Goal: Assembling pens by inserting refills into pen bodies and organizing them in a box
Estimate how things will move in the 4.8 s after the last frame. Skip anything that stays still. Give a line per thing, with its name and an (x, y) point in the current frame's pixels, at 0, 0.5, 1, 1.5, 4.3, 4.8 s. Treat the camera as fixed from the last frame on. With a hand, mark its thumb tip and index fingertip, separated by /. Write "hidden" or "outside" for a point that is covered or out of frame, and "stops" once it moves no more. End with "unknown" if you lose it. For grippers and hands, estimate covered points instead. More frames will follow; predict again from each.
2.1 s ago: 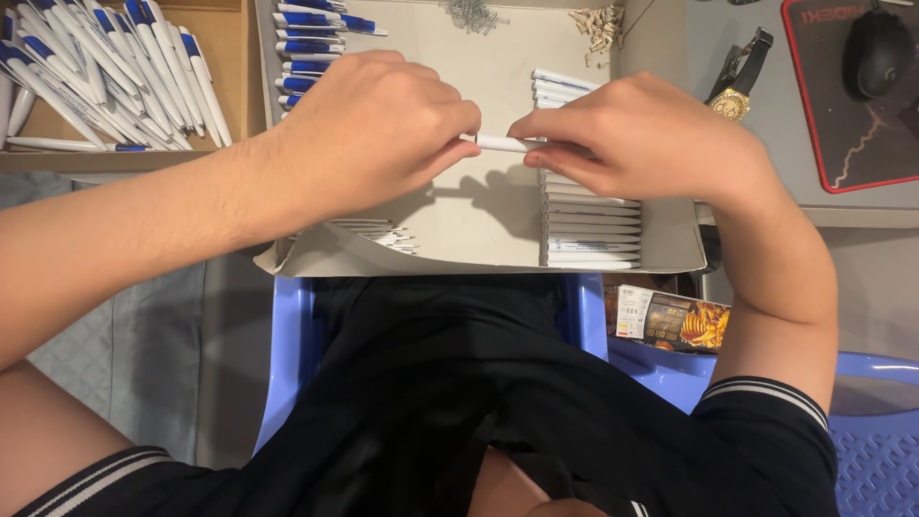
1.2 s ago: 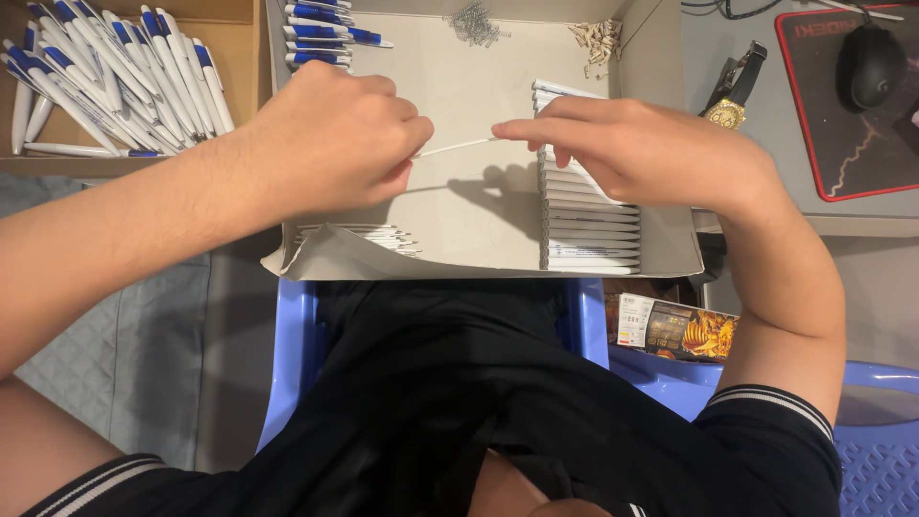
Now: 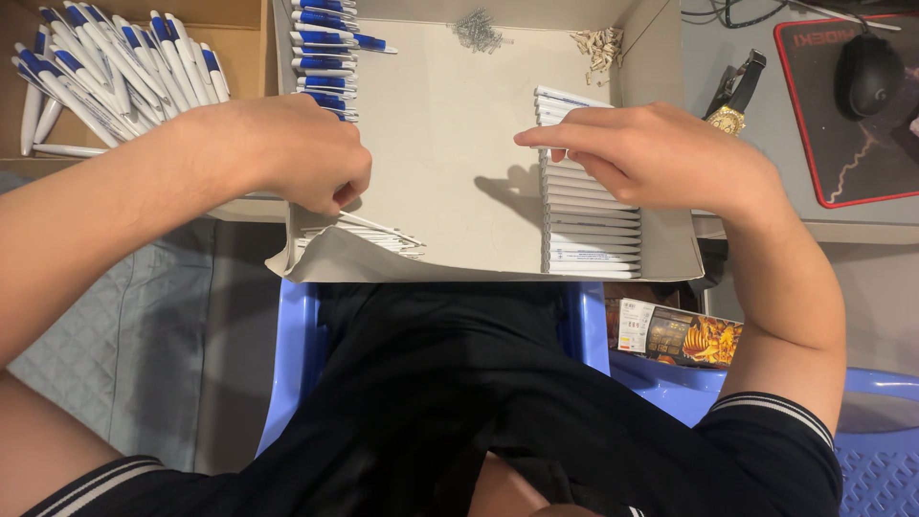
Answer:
white pen barrel: (574, 145) (577, 147) (569, 145) (549, 148) hidden (596, 269)
left hand: (322, 193)/(315, 207) (312, 198)/(317, 206) (327, 198)/(333, 202) (504, 174)/(508, 165) unknown
right hand: (592, 149)/(524, 140) (573, 157)/(545, 138) (572, 153)/(545, 143) (553, 149)/(522, 138) (585, 174)/(582, 175) (607, 258)/(597, 271)

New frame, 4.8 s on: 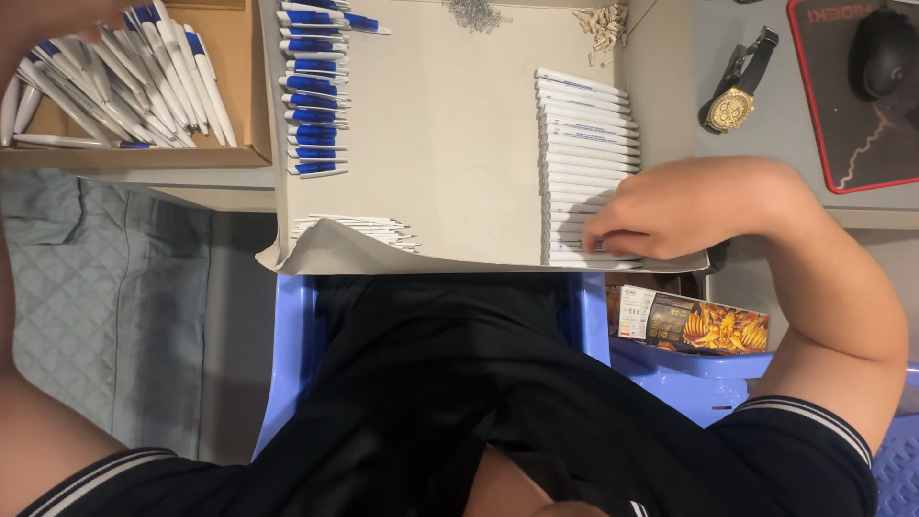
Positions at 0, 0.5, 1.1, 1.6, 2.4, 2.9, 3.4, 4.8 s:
white pen barrel: hidden hidden hidden hidden (208, 80) (294, 80) (452, 81) (520, 150)
blue pen cap with white clip: hidden hidden hidden hidden (203, 9) (255, 21) (354, 45) (439, 158)
left hand: (98, 25)/(78, 46) (224, 85)/(179, 102) (219, 75)/(180, 59) (220, 68)/(188, 19) (221, 24)/(195, 34) unknown
right hand: (609, 246)/(599, 260) (614, 257)/(632, 271) (586, 226)/(609, 228) (557, 185)/(544, 192) (558, 181)/(542, 189) (556, 178)/(541, 185) (554, 169)/(539, 151) (582, 137)/(602, 178)

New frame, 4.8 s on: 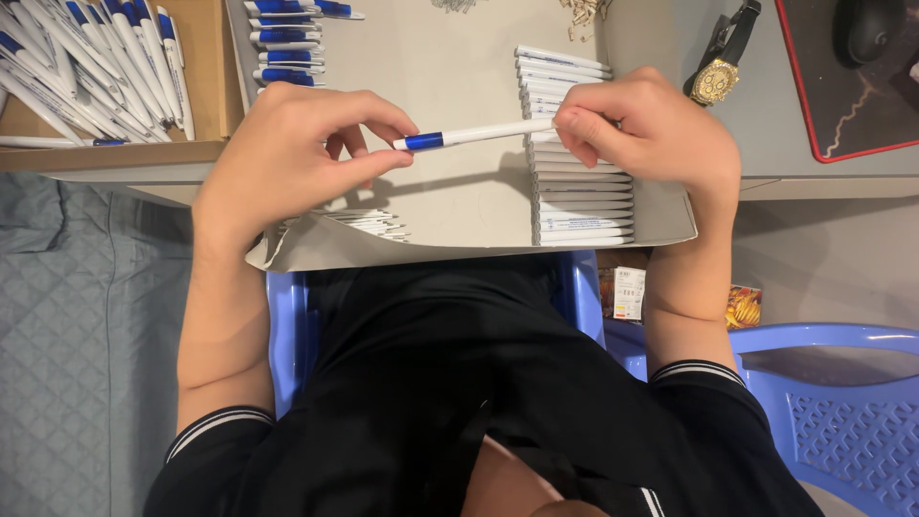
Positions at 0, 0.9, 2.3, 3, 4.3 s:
left hand: (408, 158)/(409, 143) (421, 163)/(419, 147) (416, 141)/(436, 129) (410, 151)/(430, 137) (407, 142)/(426, 161)
right hand: (566, 115)/(588, 156) (560, 116)/(592, 161) (564, 110)/(576, 154) (561, 116)/(567, 155) (555, 130)/(549, 147)

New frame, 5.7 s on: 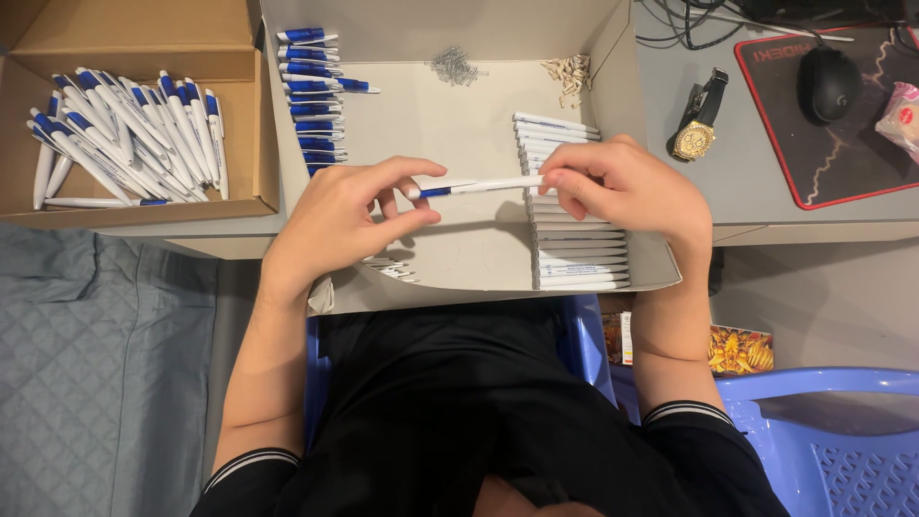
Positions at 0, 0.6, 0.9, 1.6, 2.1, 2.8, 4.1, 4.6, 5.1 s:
left hand: (432, 215)/(441, 174) (427, 217)/(435, 197) (423, 211)/(436, 198) (419, 204)/(439, 201) (420, 202)/(443, 194) (425, 211)/(437, 189) (418, 202)/(436, 213) (430, 220)/(442, 182) (426, 214)/(438, 190)
right hand: (553, 173)/(548, 197) (550, 174)/(549, 202) (550, 180)/(542, 197) (548, 195)/(534, 188) (547, 194)/(535, 190) (549, 176)/(549, 206) (547, 199)/(536, 190) (549, 185)/(537, 196) (549, 176)/(557, 210)

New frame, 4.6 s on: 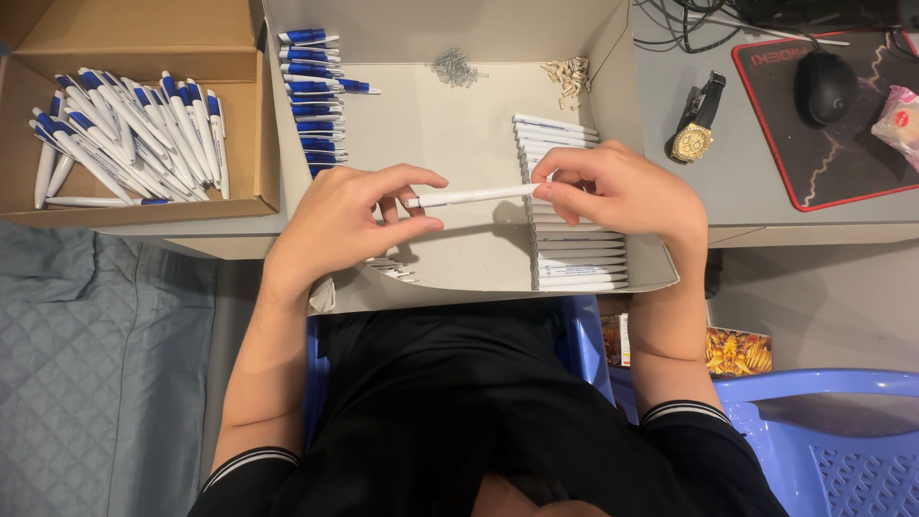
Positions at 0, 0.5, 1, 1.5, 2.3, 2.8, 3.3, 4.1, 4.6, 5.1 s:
left hand: (430, 220)/(442, 183) (426, 214)/(439, 191) (426, 214)/(438, 195) (426, 212)/(439, 195) (424, 209)/(439, 204) (419, 203)/(436, 213) (421, 198)/(430, 222) (427, 220)/(432, 193) (423, 204)/(432, 202) (421, 194)/(427, 213)
right hand: (549, 186)/(537, 197) (549, 177)/(556, 211) (551, 177)/(549, 207) (549, 180)/(540, 204) (546, 189)/(540, 202) (546, 196)/(535, 194) (547, 200)/(535, 192) (547, 180)/(543, 206) (548, 190)/(537, 199) (547, 196)/(535, 191)

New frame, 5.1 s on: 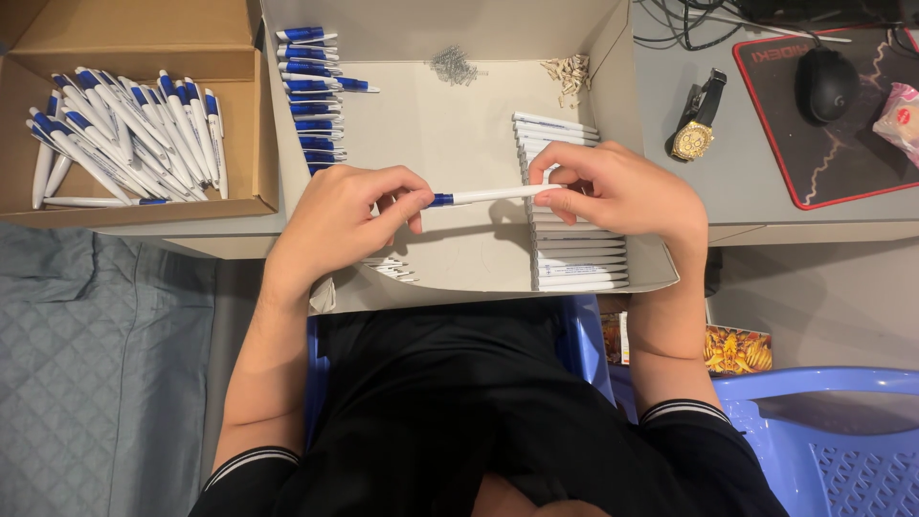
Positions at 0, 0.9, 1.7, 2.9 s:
blue pen cap with white clip: (438, 198) (432, 196) (394, 145) (463, 47)
left hand: (419, 193)/(426, 212) (427, 202)/(437, 199) (394, 153)/(399, 141) (442, 67)/(407, 69)

